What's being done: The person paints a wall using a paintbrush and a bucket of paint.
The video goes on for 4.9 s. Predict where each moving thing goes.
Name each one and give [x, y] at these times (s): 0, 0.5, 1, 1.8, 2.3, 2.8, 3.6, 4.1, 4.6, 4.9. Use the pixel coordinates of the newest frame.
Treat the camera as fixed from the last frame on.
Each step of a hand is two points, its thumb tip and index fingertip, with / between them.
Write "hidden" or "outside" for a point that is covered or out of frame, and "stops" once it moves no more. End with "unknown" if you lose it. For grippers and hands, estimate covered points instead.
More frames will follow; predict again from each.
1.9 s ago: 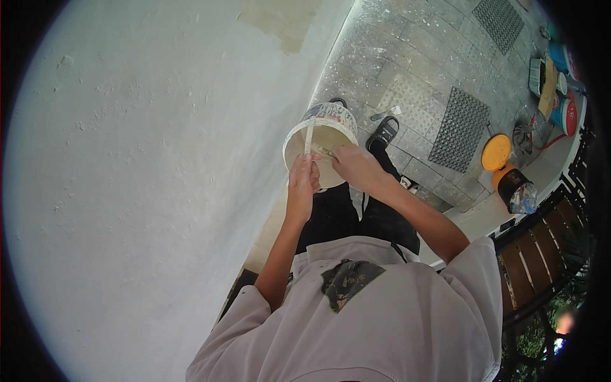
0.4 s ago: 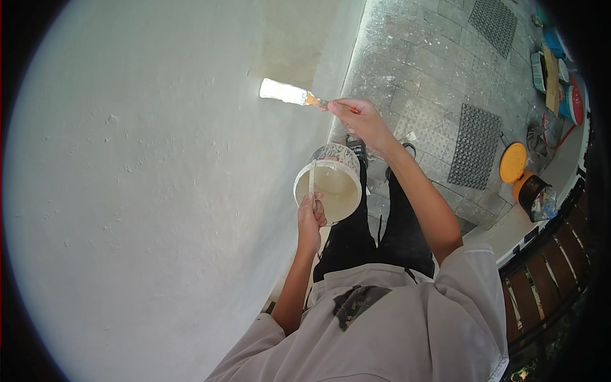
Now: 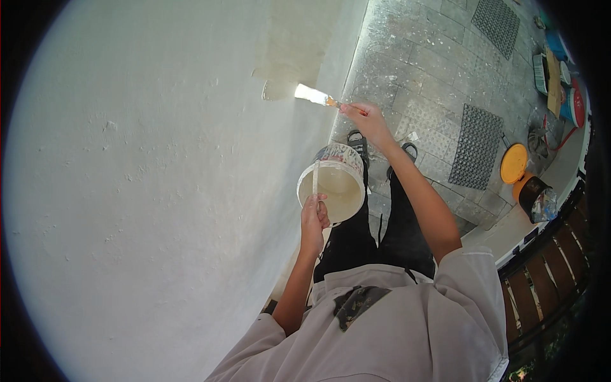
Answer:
white paint bucket: [332, 183] [331, 182] [334, 183] [337, 185] [333, 186] [335, 183] [333, 187] [331, 189] [333, 200] [334, 216]
paintbrush with orange handle: [327, 100] [305, 100] [326, 106] [322, 107] [313, 105] [321, 103] [306, 98] [327, 96] [302, 94] [300, 93]
right hand: [342, 107]/[340, 113] [326, 111]/[322, 116] [340, 113]/[342, 120] [335, 116]/[336, 122] [332, 119]/[334, 130] [333, 113]/[338, 124] [328, 108]/[326, 111] [342, 104]/[341, 110] [325, 109]/[329, 119] [326, 105]/[329, 117]

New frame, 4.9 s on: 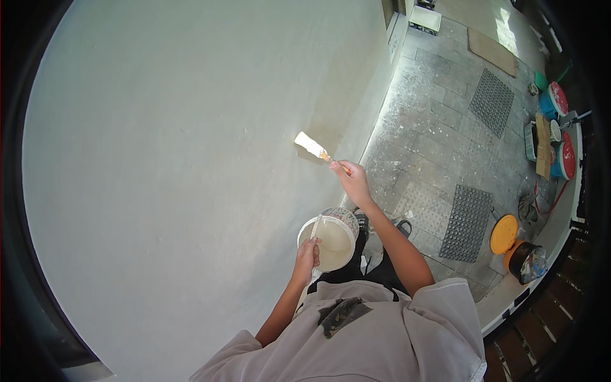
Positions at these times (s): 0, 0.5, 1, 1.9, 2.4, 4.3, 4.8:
white paint bucket: [328, 240] [328, 250] [328, 259] [333, 238] [330, 224] [330, 228] [328, 229]
paintbrush with orange handle: [322, 153] [319, 159] [320, 156] [338, 168] [344, 174] [343, 168] [326, 152]
left hand: [313, 237]/[320, 242] [308, 243]/[318, 246] [303, 251]/[314, 252] [313, 238]/[319, 241] [316, 231]/[319, 235] [311, 233]/[314, 237] [308, 232]/[311, 237]
right hand: [335, 162]/[337, 172] [329, 166]/[337, 176] [331, 165]/[333, 171] [350, 173]/[351, 180] [347, 178]/[350, 184] [346, 170]/[349, 176] [333, 161]/[334, 166]

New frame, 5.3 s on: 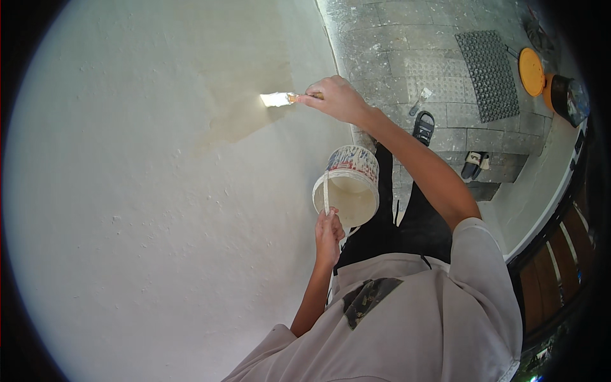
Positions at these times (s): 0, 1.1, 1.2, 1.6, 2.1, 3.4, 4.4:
paintbrush with orange handle: [289, 98] [327, 106] [334, 110] [318, 106] [320, 109] [317, 109] [342, 146]
right hand: [303, 98]/[315, 99] [346, 117]/[341, 105] [354, 123]/[347, 109] [338, 118]/[333, 105] [326, 117]/[332, 119] [322, 110]/[329, 113] [364, 147]/[364, 145]

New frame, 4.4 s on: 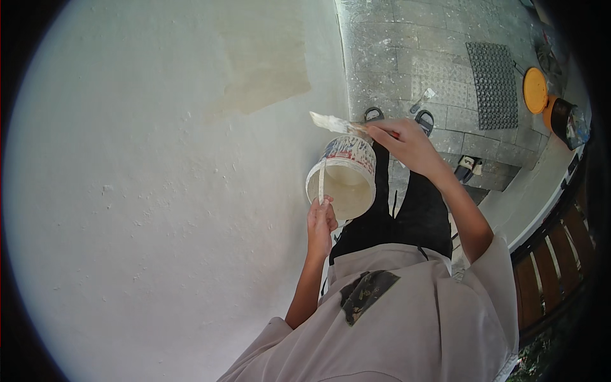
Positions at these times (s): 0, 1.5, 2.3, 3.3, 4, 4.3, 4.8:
white paint bucket: [341, 178] [350, 172] [347, 165] [346, 181] [338, 183] stops
paintbrush with orange handle: [349, 127] [350, 159] [382, 163] [378, 179] [379, 183] [367, 155] [328, 103]
left hand: [324, 199]/[331, 200] [339, 174]/[349, 174] [329, 173]/[341, 172] [323, 197]/[336, 192] [321, 195]/[333, 192] stops
right hand: [373, 130]/[371, 129] [355, 170]/[352, 155] [400, 177]/[397, 171] [398, 186]/[393, 179] [400, 197]/[393, 182] [388, 167]/[384, 160] [339, 107]/[341, 110]

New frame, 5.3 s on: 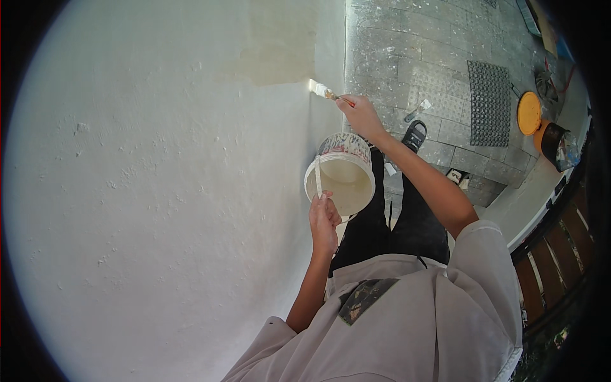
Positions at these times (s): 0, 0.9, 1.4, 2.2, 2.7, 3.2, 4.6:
paintbrush with orange handle: [329, 94] [303, 89] [321, 95] [306, 103] [291, 115] [308, 112] [310, 95]
right hand: [339, 101]/[342, 108] [327, 94]/[323, 99] [339, 105]/[342, 109] [319, 130]/[316, 119] [290, 149]/[297, 135] [318, 138]/[320, 125] [322, 102]/[316, 98]

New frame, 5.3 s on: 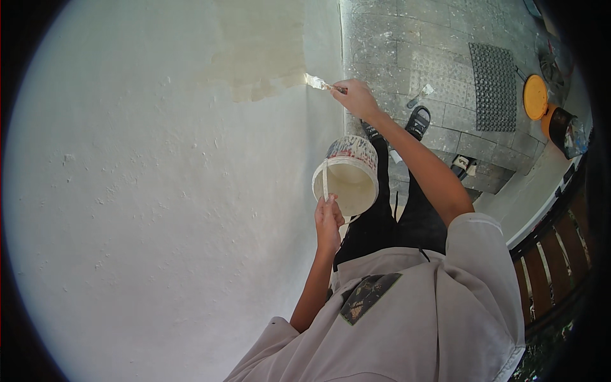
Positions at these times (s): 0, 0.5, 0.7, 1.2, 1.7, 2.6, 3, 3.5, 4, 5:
white paint bucket: [346, 177] [342, 176] [343, 175] [346, 175] [345, 181] [344, 193] [360, 200] [408, 215] [408, 214] [365, 229]
paintbrush with orange handle: [326, 86] [315, 90] [310, 94] [336, 83] [334, 98] [403, 159] [404, 199] [387, 141] [409, 154] [414, 171]
left hand: [331, 196]/[337, 197] [331, 194]/[336, 195] [330, 193]/[335, 194] [331, 195]/[337, 196] [329, 197]/[336, 199] [327, 203]/[337, 200] [327, 198]/[341, 190] [383, 193]/[401, 178] [378, 197]/[399, 178] [312, 225]/[333, 209]
right hand: [334, 90]/[336, 89] [327, 95]/[327, 92] [328, 101]/[326, 98] [342, 88]/[343, 86] [345, 106]/[345, 107] [433, 174]/[425, 170] [431, 205]/[430, 191] [397, 155]/[393, 149] [413, 172]/[411, 164] [446, 177]/[436, 168]

